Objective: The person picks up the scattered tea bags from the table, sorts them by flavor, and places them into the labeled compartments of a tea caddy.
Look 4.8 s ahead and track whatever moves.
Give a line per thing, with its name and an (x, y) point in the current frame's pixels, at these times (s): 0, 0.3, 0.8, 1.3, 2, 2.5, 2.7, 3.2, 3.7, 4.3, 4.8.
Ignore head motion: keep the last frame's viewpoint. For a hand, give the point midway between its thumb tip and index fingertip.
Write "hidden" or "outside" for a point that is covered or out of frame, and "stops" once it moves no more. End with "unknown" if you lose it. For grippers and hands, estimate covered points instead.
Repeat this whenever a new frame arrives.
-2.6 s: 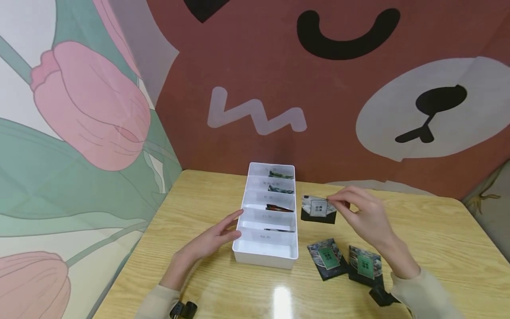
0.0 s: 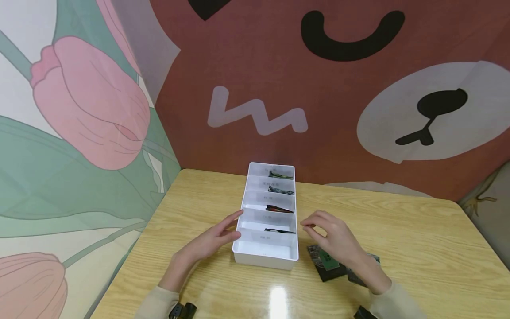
black tea bag with green label: (328, 261) (328, 261) (328, 261) (328, 261) (328, 262) (328, 260) (329, 260) (328, 258) (328, 253) (328, 245) (323, 234)
right hand: (305, 229) (319, 229) (331, 241) (332, 246) (334, 252) (331, 251) (332, 251) (334, 249) (336, 242) (339, 235) (339, 230)

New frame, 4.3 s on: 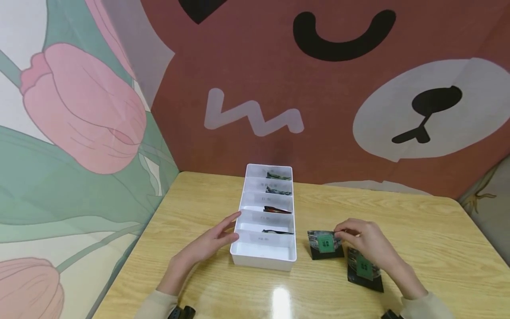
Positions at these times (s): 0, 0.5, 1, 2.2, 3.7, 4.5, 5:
black tea bag with green label: (326, 245) (320, 234) (300, 230) (273, 254) stops
right hand: (337, 235) (337, 229) (319, 228) (289, 254) (332, 247) (362, 251) (366, 257)

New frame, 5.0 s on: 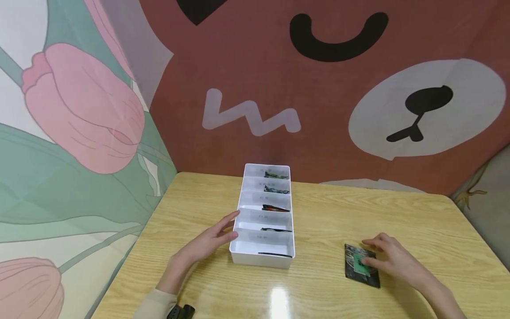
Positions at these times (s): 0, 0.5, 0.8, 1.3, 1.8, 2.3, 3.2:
black tea bag with green label: (362, 266) (361, 266) (360, 264) (358, 258) (349, 244) (331, 239) (276, 232)
right hand: (363, 253) (365, 259) (366, 259) (366, 247) (359, 239) (341, 233) (288, 228)

